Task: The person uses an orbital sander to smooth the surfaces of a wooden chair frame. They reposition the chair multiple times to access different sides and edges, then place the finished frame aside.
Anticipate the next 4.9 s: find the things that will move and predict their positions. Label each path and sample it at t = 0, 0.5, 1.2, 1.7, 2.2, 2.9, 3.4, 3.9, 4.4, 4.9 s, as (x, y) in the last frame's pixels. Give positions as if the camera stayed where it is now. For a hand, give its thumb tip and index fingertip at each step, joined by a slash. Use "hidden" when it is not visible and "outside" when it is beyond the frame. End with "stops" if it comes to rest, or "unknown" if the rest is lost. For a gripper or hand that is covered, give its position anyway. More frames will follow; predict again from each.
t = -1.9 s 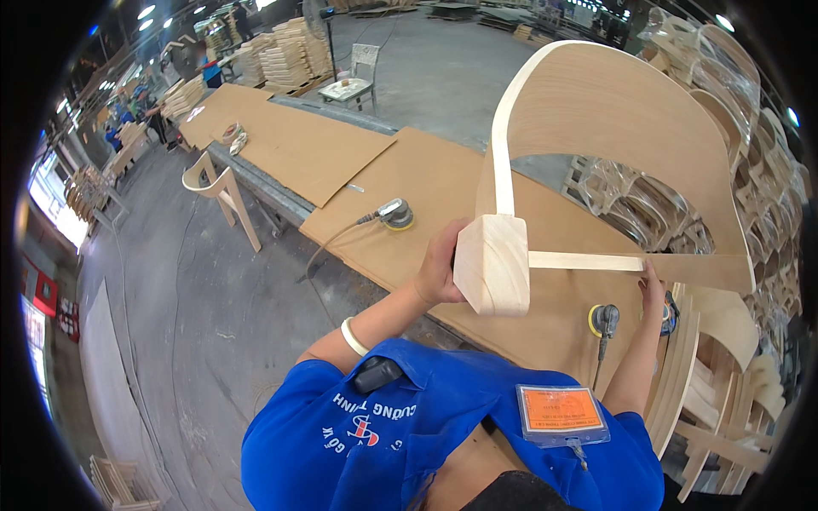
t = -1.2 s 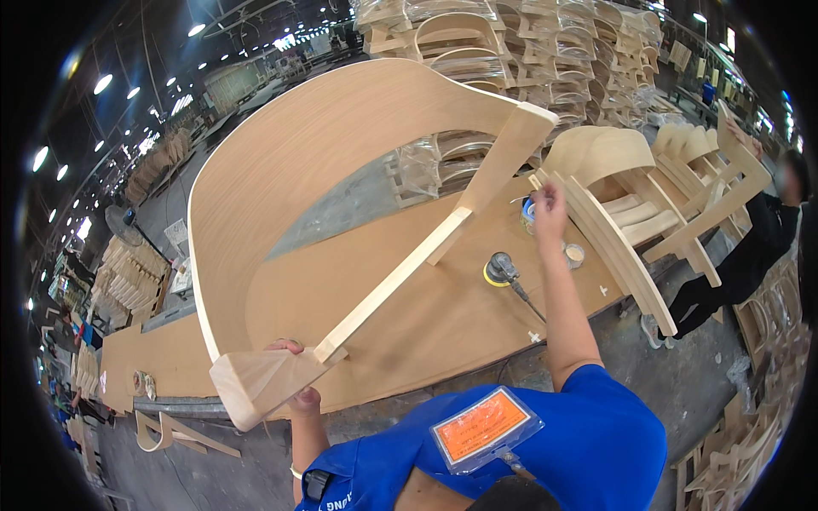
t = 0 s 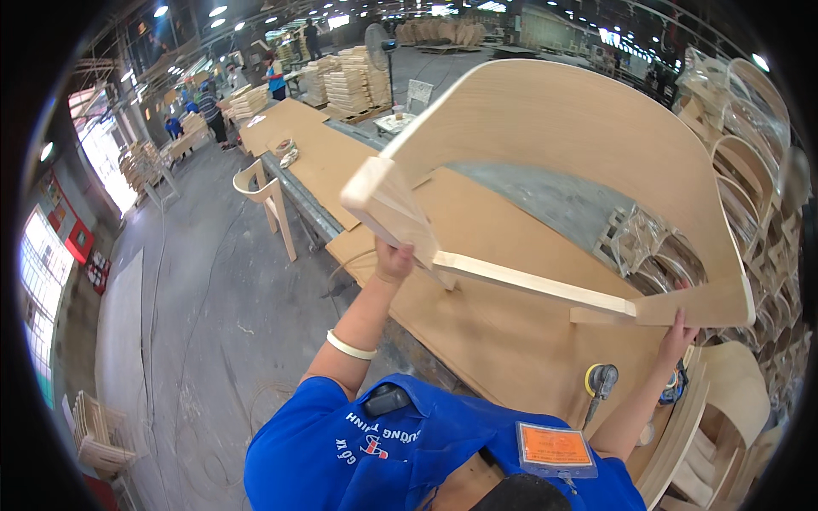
wooden chair frame with curved backrest: (594, 121) (605, 134) (605, 168) (596, 163) (620, 147) (617, 150) (613, 157) (603, 139) (612, 132) (601, 129)
black orbital sander with yellow pad: (601, 379) (601, 379) (595, 376) (591, 390) (712, 462) (763, 385) (758, 360) (754, 349) (719, 353) (706, 353)
left hand: (411, 243)/(409, 207) (599, 169)/(578, 114) (651, 133)/(611, 86) (651, 127)/(613, 84) (654, 107)/(622, 67) (656, 107)/(629, 67) (655, 113)/(624, 90) (645, 107)/(611, 90) (638, 108)/(606, 88) (631, 104)/(603, 80)
right hand: (680, 306)/(693, 289) (667, 312)/(686, 294) (583, 386)/(608, 366) (591, 393)/(612, 378) (702, 472)/(746, 446) (767, 389)/(784, 324) (766, 373)/(782, 309) (745, 363)/(789, 335) (700, 362)/(737, 379) (687, 361)/(726, 379)

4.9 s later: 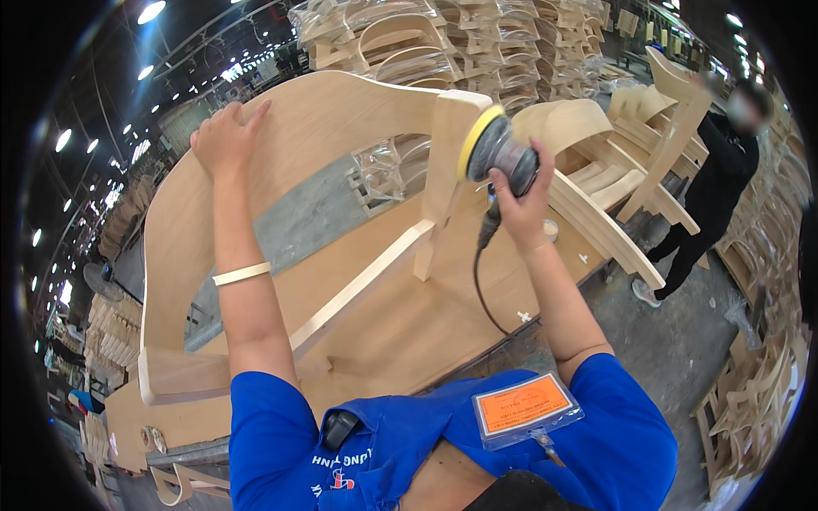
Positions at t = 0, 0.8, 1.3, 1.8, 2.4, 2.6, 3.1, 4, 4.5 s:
wooden chair frame with curved backrest: (268, 147) (269, 152) (268, 156) (228, 182) (225, 177) (226, 176) (191, 230) (180, 267) (186, 259)
black orbital sander with yellow pad: (497, 152) (513, 219) (401, 306) (399, 287) (403, 267) (409, 266) (432, 285) (208, 416) (216, 418)
left hand: (269, 105)/(238, 114) (275, 104)/(244, 108) (272, 117)/(250, 98) (131, 300)/(114, 265) (127, 314)/(160, 280) (119, 286)/(165, 282) (153, 278)/(188, 281) (177, 287)/(206, 291) (178, 278)/(205, 285)
right hand: (493, 173)/(529, 140) (523, 237)/(528, 160) (407, 309)/(381, 247) (407, 289)/(377, 246) (413, 269)/(378, 230) (419, 265)/(381, 229) (455, 319)/(422, 236) (216, 468)/(169, 297) (233, 466)/(148, 317)

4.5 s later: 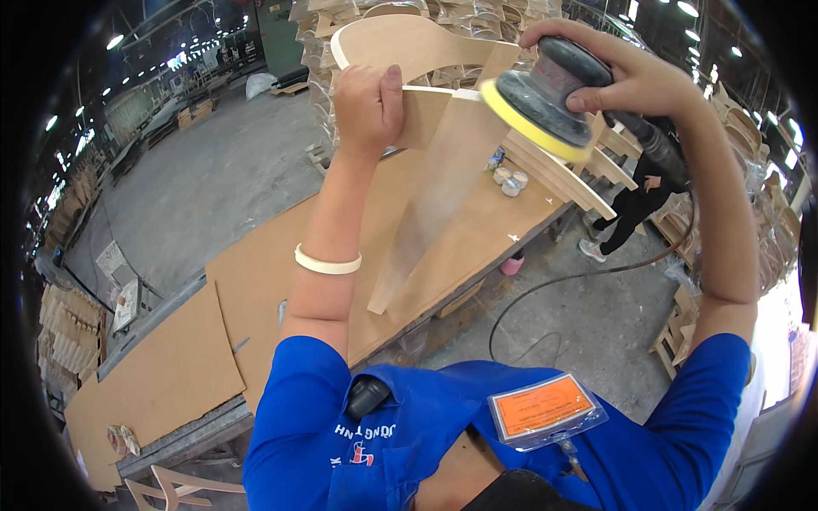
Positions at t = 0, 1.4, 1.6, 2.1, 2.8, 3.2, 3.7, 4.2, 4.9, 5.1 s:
wooden chair frame with curved backrest: (415, 57) (407, 57) (383, 48) (320, 62) (275, 73) (301, 63) (314, 80) (293, 83) (283, 88) (284, 90)
black orbital sander with yellow pad: (547, 97) (474, 148) (468, 129) (434, 220) (467, 218) (459, 217) hidden hidden hidden hidden
left hand: (396, 68)/(389, 93) (354, 73)/(355, 92) (349, 62)/(346, 81) (264, 68)/(274, 87) (225, 95)/(235, 117) (255, 83)/(260, 104) (269, 70)/(268, 95) (252, 76)/(257, 100) (243, 79)/(245, 105) (248, 80)/(251, 104)
right hand: (572, 110)/(525, 42) (466, 179)/(513, 140) (460, 157)/(502, 112) (443, 233)/(452, 194) (468, 217)/(468, 197) (448, 204)/(447, 188) (596, 152)/(586, 162) (580, 165)/(569, 179) (558, 220)/(548, 253) (559, 226)/(553, 260)

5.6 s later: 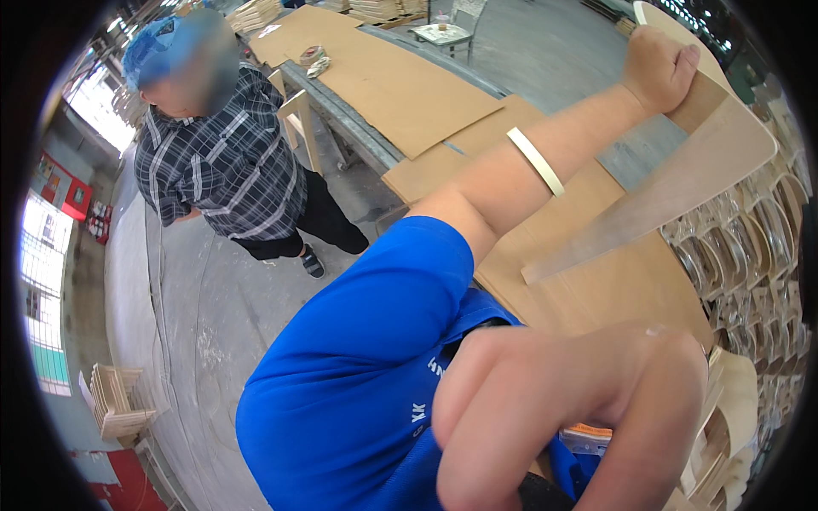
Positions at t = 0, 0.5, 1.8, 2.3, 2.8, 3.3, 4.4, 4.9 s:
wooden chair frame with curved backrest: (709, 109) (678, 69) (621, 22) (605, 2) outside outside (630, 38) (718, 187)
left hand: (693, 55)/(679, 71) outside/(630, 9) (590, 10)/outside (580, 18)/outside (572, 9)/outside (577, 9)/outside (601, 51)/(583, 2) (637, 164)/(652, 53)
right hand: outside outside/(140, 457) (596, 107)/(680, 128) (588, 98)/(670, 114) (583, 88)/(656, 101) (588, 86)/(658, 101) (593, 142)/(675, 150) (672, 299)/(729, 307)

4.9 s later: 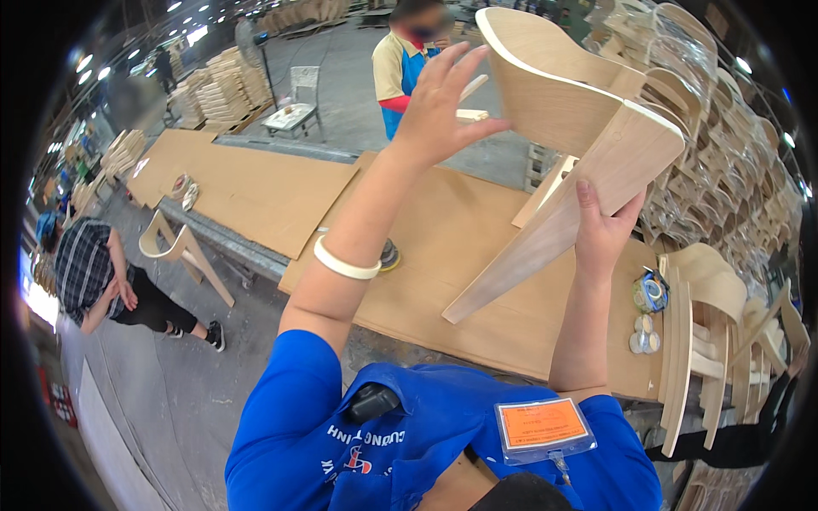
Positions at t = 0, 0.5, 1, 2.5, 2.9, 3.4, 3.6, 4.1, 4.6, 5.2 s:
wooden chair frame with curved backrest: (562, 102) (578, 128) (591, 135) (554, 160) (544, 131) (554, 115) (555, 113) (557, 116) (566, 123) (560, 124)
left hand: (507, 123)/(487, 53) (527, 113)/(507, 44) (526, 62)/(529, 22) (452, 129)/(417, 80) (483, 91)/(459, 60) (507, 74)/(483, 37) (511, 69)/(482, 31) (519, 68)/(484, 22) (523, 70)/(497, 30) (518, 69)/(492, 29)
right hand: (579, 181)/(621, 163) (627, 202)/(653, 181) (642, 213)/(660, 192) (592, 188)/(618, 169) (568, 262)/(587, 256) (560, 323)/(570, 318) (522, 343)/(528, 337) (487, 397)/(491, 388) stops

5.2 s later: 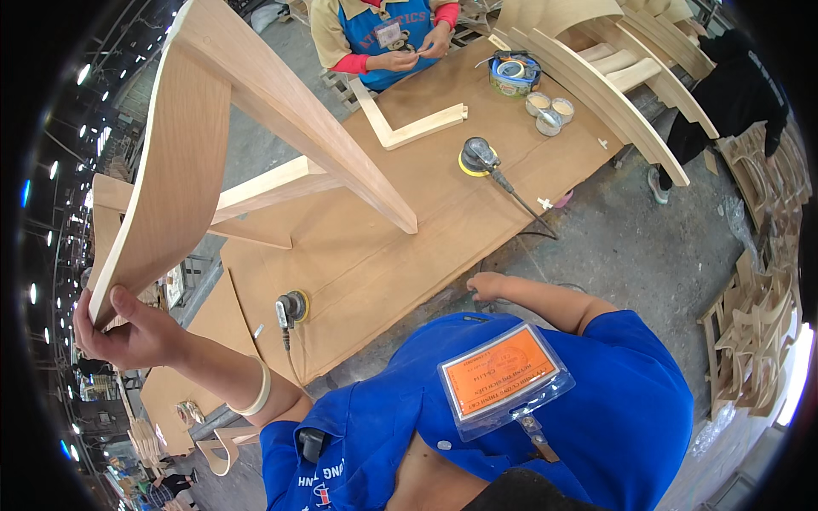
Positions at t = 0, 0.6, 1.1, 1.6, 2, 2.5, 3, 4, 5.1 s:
wooden chair frame with curved backrest: (173, 198) (166, 200) (166, 186) (165, 189) (172, 201) (169, 250) (187, 224) (198, 111) (203, 111)
left hand: (106, 286)/(82, 297) (103, 293)/(83, 299) (100, 274)/(81, 281) (104, 262)/(79, 276) (117, 287)/(87, 296) (136, 387)/(113, 372) (147, 362)/(112, 359) (130, 155)/(104, 170) (124, 154)/(99, 171)
right hand: (475, 301)/(472, 291) (475, 302)/(472, 294) (474, 303)/(472, 294) (474, 301)/(472, 292) (471, 298)/(469, 289) (357, 218)/(362, 160) (331, 198)/(333, 143) (480, 179)/(467, 152) (482, 174)/(465, 153)

